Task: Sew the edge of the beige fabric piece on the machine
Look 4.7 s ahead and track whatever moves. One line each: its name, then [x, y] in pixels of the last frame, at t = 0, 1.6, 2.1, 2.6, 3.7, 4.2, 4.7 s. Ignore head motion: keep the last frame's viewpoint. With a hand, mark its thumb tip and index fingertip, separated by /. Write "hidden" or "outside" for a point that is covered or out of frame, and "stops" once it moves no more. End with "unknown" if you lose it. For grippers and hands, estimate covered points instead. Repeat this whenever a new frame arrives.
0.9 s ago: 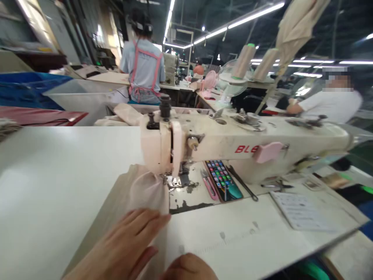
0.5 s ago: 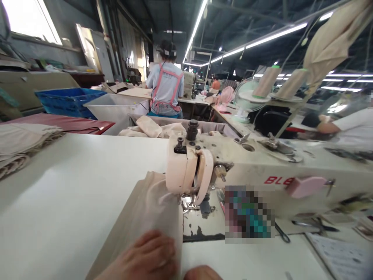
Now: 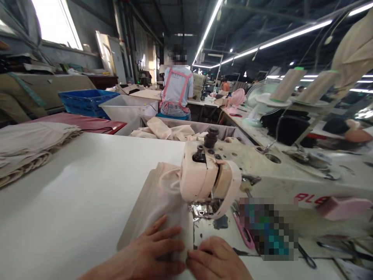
beige fabric piece: [159, 212] [137, 221] [135, 217] [135, 219] [128, 225] [132, 220] [129, 219]
left hand: [171, 263]/[185, 270] [169, 267]/[188, 242] [170, 279]/[190, 254] [174, 272]/[190, 271] [186, 217]/[184, 224] [188, 207]/[189, 212] [185, 206]/[188, 208]

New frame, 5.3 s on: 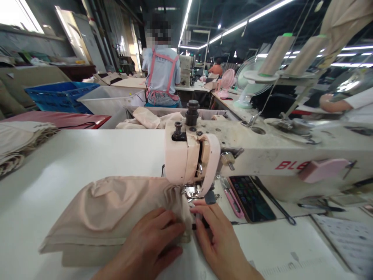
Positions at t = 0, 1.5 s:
beige fabric piece: [117, 216] [122, 195]
left hand: [179, 250]/[187, 238] [180, 206]/[188, 204]
right hand: [201, 220]/[191, 214] [199, 233]/[182, 211]

